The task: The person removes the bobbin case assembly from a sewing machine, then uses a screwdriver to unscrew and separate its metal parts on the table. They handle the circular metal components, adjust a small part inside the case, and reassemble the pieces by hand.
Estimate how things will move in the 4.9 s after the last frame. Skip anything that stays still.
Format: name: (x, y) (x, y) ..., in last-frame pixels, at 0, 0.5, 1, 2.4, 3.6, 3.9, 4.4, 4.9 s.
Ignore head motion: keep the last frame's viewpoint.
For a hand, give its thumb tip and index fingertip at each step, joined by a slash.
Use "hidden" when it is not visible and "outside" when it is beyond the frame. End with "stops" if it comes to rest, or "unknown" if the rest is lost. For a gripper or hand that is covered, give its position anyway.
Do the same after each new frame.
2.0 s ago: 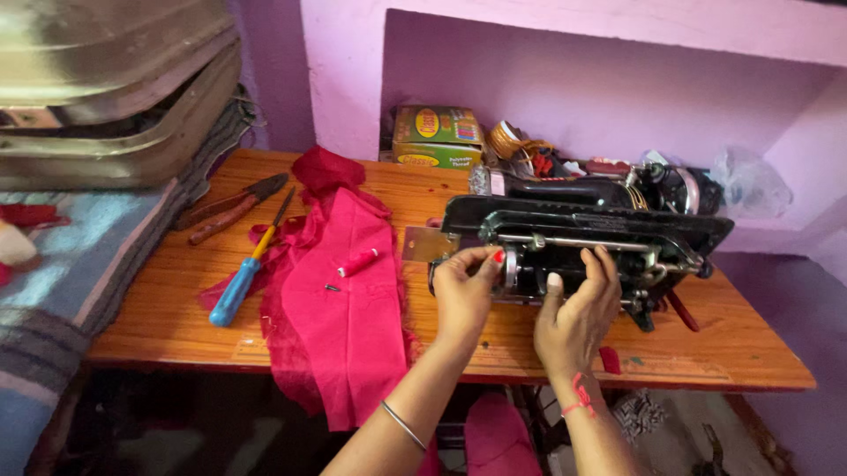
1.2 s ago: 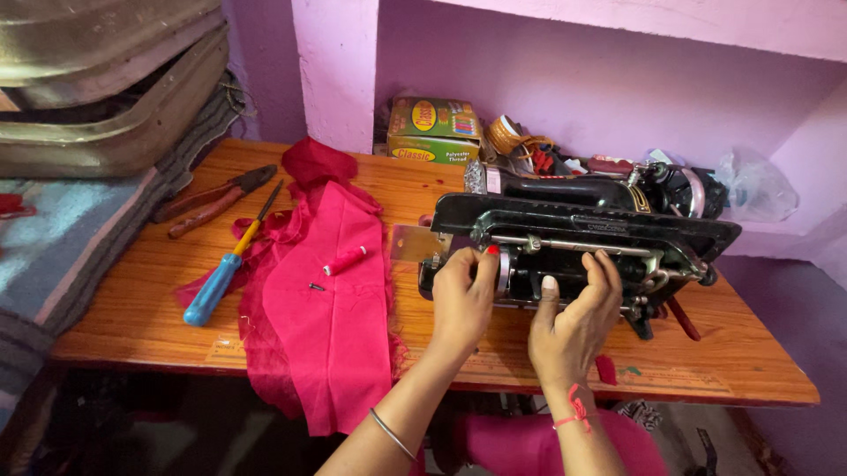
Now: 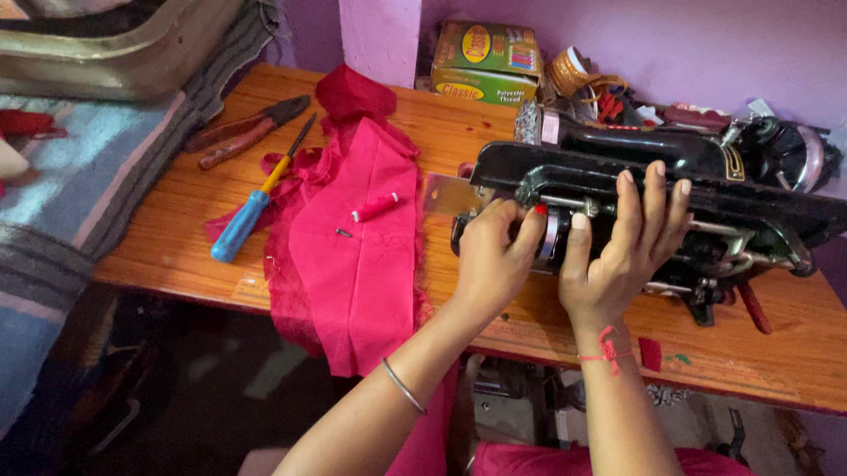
round silver shuttle race assembly: (551, 235) (551, 235) (551, 235) (541, 238) (424, 239) (432, 246) (439, 242) (452, 232)
left hand: (537, 212)/(526, 227) (536, 210)/(535, 217) (531, 216)/(534, 207) (514, 271)/(521, 236) (402, 265)/(418, 242) (409, 275)/(427, 239) (434, 280)/(428, 262) (411, 271)/(410, 268)
right hand: (582, 215)/(628, 175) (576, 216)/(624, 179) (576, 216)/(627, 180) (530, 256)/(552, 260) (462, 272)/(488, 229) (472, 273)/(479, 239) (470, 290)/(493, 259) (487, 281)/(511, 250)

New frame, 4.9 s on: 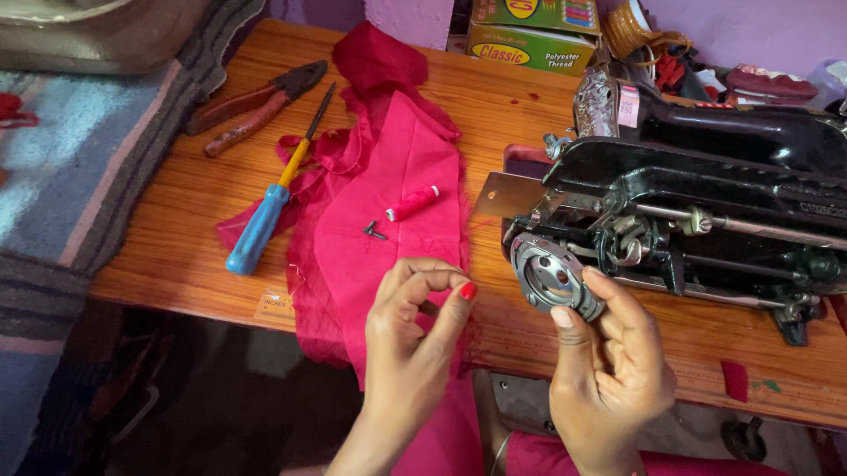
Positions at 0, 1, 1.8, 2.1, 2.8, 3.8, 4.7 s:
round silver shuttle race assembly: (553, 278) (536, 305) (515, 295) stops
left hand: (466, 292)/(463, 288) (500, 318)/(498, 276) (633, 267)/(624, 250) (645, 250)/(638, 251) (599, 280)/(626, 262) (706, 406)/(687, 384) (686, 315)/(584, 219)
right hand: (561, 307)/(595, 272) (543, 305)/(542, 283) (676, 273)/(695, 247) (663, 273)/(682, 241) (657, 271)/(678, 246) (813, 348)/outside (729, 318)/(835, 282)

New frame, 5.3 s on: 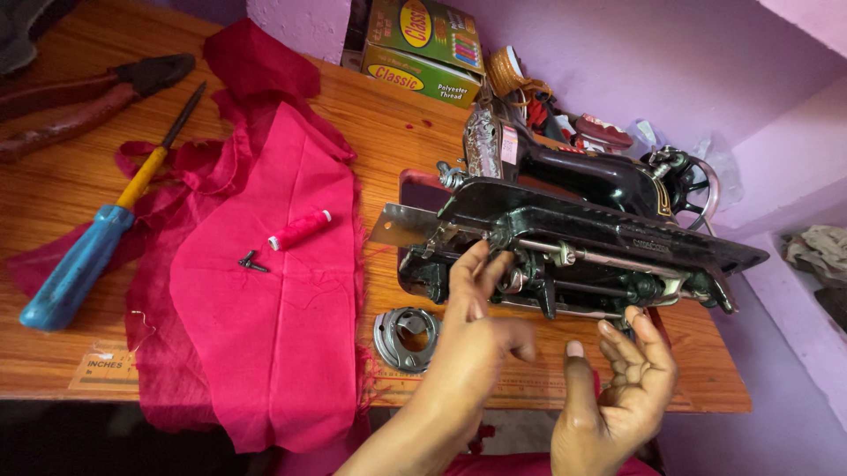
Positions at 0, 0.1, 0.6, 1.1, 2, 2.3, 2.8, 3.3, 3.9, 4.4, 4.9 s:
left hand: (522, 337)/(488, 245) (511, 335)/(488, 252) (479, 354)/(473, 278) (490, 337)/(503, 251) (501, 270)/(494, 271) (499, 272)/(491, 269) (502, 318)/(532, 311) (532, 358)/(566, 376) (567, 390)/(601, 393) (560, 397)/(585, 385) (512, 349)/(481, 291)
right hand: (574, 350)/(638, 320) (575, 351)/(636, 322) (560, 351)/(619, 320) (557, 347)/(600, 316) (553, 343)/(590, 313) (554, 345)/(592, 315) (564, 353)/(588, 322) (568, 377)/(587, 357) (798, 439)/(717, 445) (681, 415)/(686, 405) (569, 356)/(608, 311)

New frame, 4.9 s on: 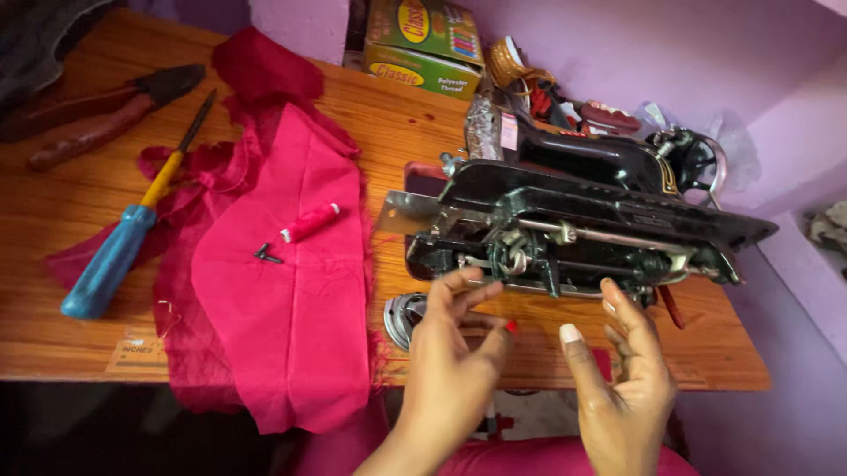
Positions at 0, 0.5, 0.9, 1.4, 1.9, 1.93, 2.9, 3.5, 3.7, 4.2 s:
long pink fabric strip: (77, 259) (77, 259) (77, 259) (77, 259) (77, 259) (77, 259) (77, 259) (77, 259) (77, 259) (9, 209)
left hand: (512, 328)/(479, 274) (513, 327)/(424, 238) (516, 318)/(423, 234) (470, 342)/(489, 317) (325, 336)/(316, 280) (320, 331)/(311, 276) (24, 280)/outside outside outside outside
right hand: (570, 333)/(607, 287) (525, 332)/(558, 258) (528, 330)/(555, 260) (512, 312)/(546, 271) (363, 334)/(380, 301) (356, 329)/(372, 291) (287, 310)/(306, 239) (276, 332)/(293, 264) (278, 343)/(291, 280) (253, 365)/(262, 296)

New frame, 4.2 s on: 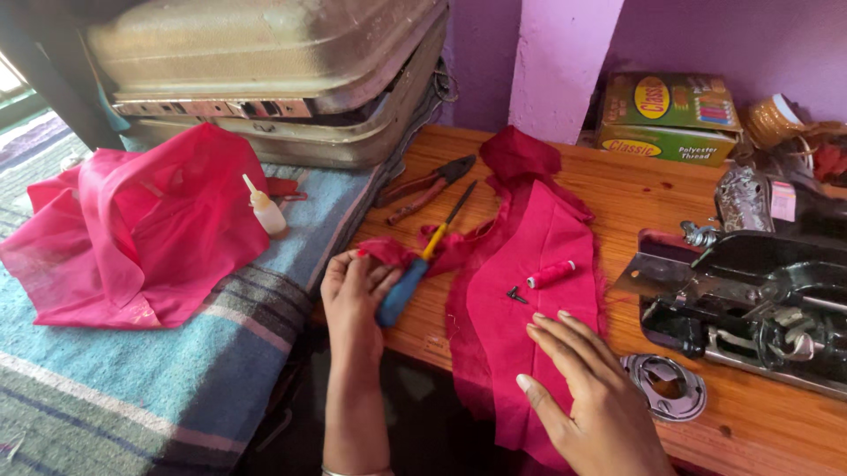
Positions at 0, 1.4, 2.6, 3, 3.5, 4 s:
blue and yellow screwdriver: (420, 266) (487, 231) stops
large pink fabric piece: (529, 301) (536, 287) (515, 318) stops
long pink fabric strip: (386, 251) (402, 281) (406, 315) stops
left hand: (358, 251)/(363, 251) (364, 259)/(365, 254) (795, 417)/(780, 323) (751, 362)/(774, 313) (764, 382)/(783, 344) (773, 386)/(784, 378)
right hand: (524, 380)/(535, 328) (459, 323)/(477, 267) (838, 407)/outside (831, 407)/outside (835, 406)/outside (830, 405)/outside

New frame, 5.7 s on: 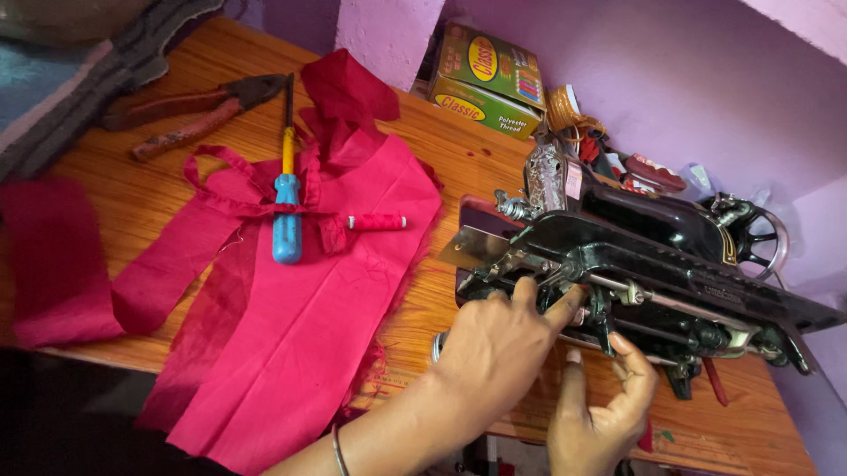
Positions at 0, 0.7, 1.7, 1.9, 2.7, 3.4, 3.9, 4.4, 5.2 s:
left hand: (531, 332)/(572, 280) (573, 361)/(594, 313) (543, 326)/(547, 336) (564, 312)/(537, 354) (538, 264)/(573, 332) (578, 346)/(514, 268) (591, 382)/(535, 268) (545, 363)/(516, 283) (557, 368)/(523, 276)
right hand: (574, 355)/(616, 337) (577, 360)/(612, 341) (578, 367)/(610, 347) (583, 368)/(615, 350) (583, 371)/(616, 351) stops

